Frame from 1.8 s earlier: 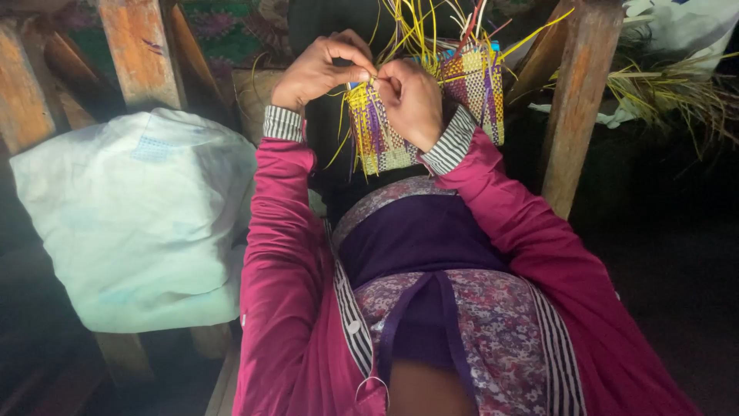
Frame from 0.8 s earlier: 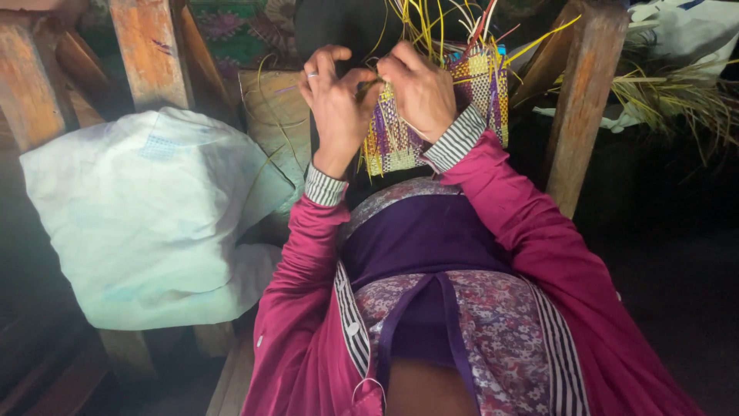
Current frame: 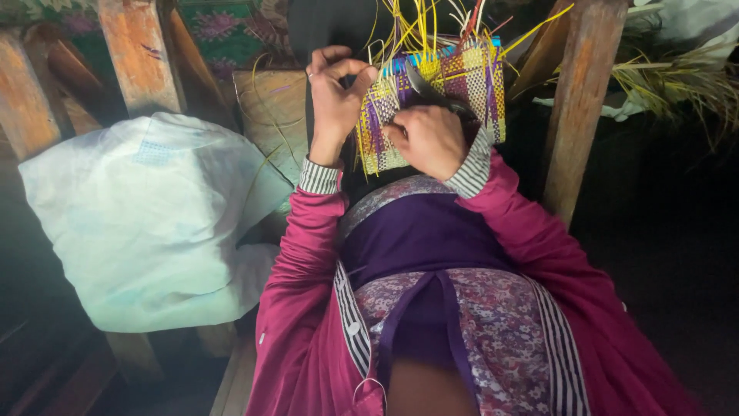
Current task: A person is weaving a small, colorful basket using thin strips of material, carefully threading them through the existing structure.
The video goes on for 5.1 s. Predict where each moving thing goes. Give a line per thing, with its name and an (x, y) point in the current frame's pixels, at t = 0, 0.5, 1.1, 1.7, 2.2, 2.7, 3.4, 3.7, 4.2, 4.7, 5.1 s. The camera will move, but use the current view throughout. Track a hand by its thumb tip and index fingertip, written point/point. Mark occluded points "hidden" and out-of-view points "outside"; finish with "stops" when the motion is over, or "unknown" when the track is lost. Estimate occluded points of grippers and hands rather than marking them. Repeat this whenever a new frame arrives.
left hand: (374, 75)/(368, 70) (378, 88)/(372, 79) (377, 83)/(373, 77) (375, 89)/(378, 80) (363, 91)/(372, 66) (364, 88)/(366, 76) (369, 97)/(372, 69) (369, 98)/(372, 80) (368, 99)/(367, 81) (390, 132)/(390, 130) (385, 147)/(389, 145)
right hand: (390, 129)/(404, 130) (388, 134)/(397, 138) (391, 138)/(397, 137) (383, 149)/(384, 146) (385, 155)/(388, 155) (393, 174)/(395, 172) (402, 200)/(414, 201) (406, 206)/(414, 205) (417, 200)/(424, 206) (418, 170)/(418, 174) (401, 168)/(398, 177)

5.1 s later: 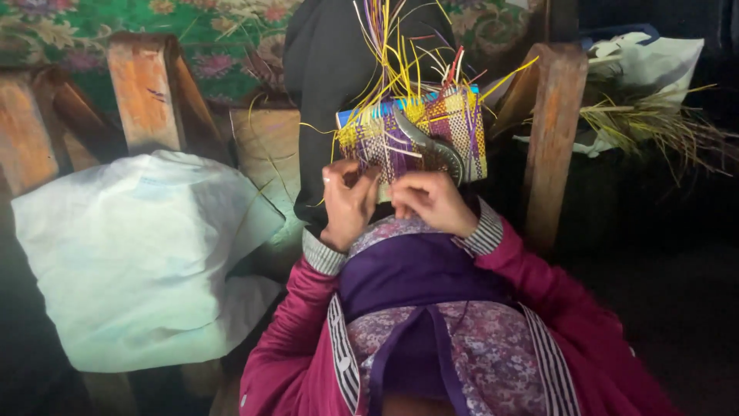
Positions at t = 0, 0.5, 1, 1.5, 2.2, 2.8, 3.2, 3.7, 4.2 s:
curved metal knife: (433, 143) (432, 137) (430, 123) (422, 106) hidden hidden hidden hidden hidden
left hand: (375, 172)/(379, 170) (388, 195)/(384, 186) (372, 119)/(360, 105) (369, 120)/(366, 105) (364, 120)/(362, 109) (361, 99)/(358, 93) (355, 92)/(354, 90) stops
right hand: (392, 192)/(389, 201) (441, 128)/(438, 118) (423, 135)/(433, 118) (420, 111)/(420, 94) (405, 109)/(393, 89) (369, 90)/(368, 77) (369, 87)/(360, 88) stops

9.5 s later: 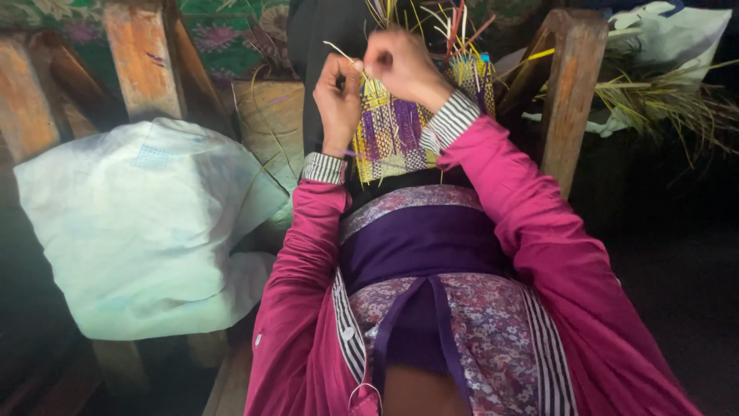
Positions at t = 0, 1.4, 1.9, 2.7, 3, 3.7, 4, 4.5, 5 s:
left hand: (359, 67)/(356, 74) (378, 92)/(376, 78) (382, 96)/(379, 86) (377, 105)/(380, 101) (391, 96)/(384, 85) (363, 82)/(365, 74) (357, 88)/(359, 82) (362, 91)/(367, 85) (366, 88)/(373, 88)
right hand: (374, 67)/(374, 71) (383, 86)/(379, 77) (393, 89)/(386, 80) (395, 97)/(389, 94) (398, 90)/(392, 85) (398, 85)/(390, 74) (383, 98)/(381, 93) (382, 102)/(377, 81) (382, 105)/(404, 83)

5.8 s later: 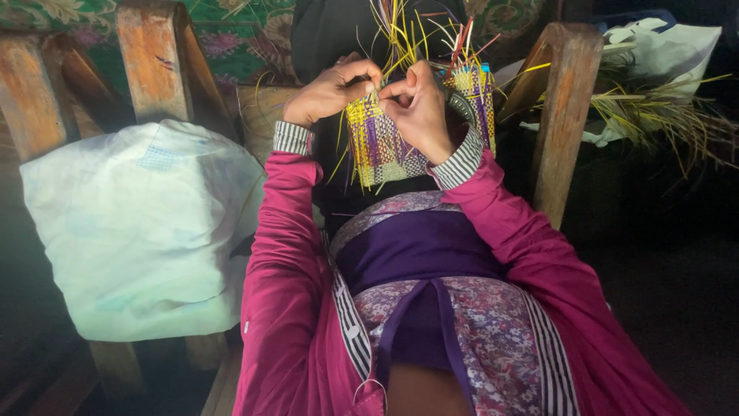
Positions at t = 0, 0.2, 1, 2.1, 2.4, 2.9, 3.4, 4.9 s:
left hand: (374, 87)/(376, 87) (373, 88)/(376, 88) (373, 90)/(375, 90) (373, 95)/(378, 92) (365, 100)/(377, 83) (363, 96)/(371, 84) (351, 89)/(352, 80) (380, 102)/(375, 93)
right hand: (384, 104)/(409, 86) (385, 104)/(409, 86) (384, 105)/(409, 87) (385, 103)/(407, 80) (382, 103)/(400, 69) (389, 101)/(388, 89) (390, 84)/(387, 75) (399, 182)/(412, 188)

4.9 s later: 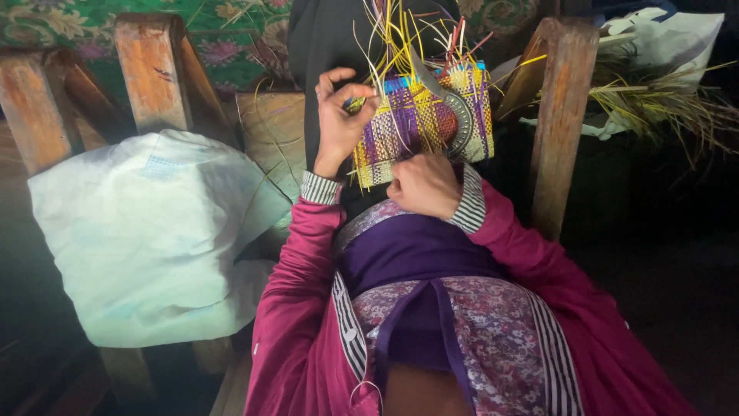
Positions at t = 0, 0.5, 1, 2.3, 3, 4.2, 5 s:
left hand: (378, 104)/(373, 96) (366, 112)/(374, 97) (369, 128)/(361, 128) (373, 86)/(369, 78) (367, 104)/(367, 86) (394, 151)/(391, 121) (396, 156)/(383, 113)
right hand: (399, 183)/(412, 188) (385, 149)/(375, 147) (396, 147)/(390, 143) (405, 172)/(391, 169) (399, 165)/(396, 160) (381, 77)/(372, 74) (381, 75)/(372, 75)

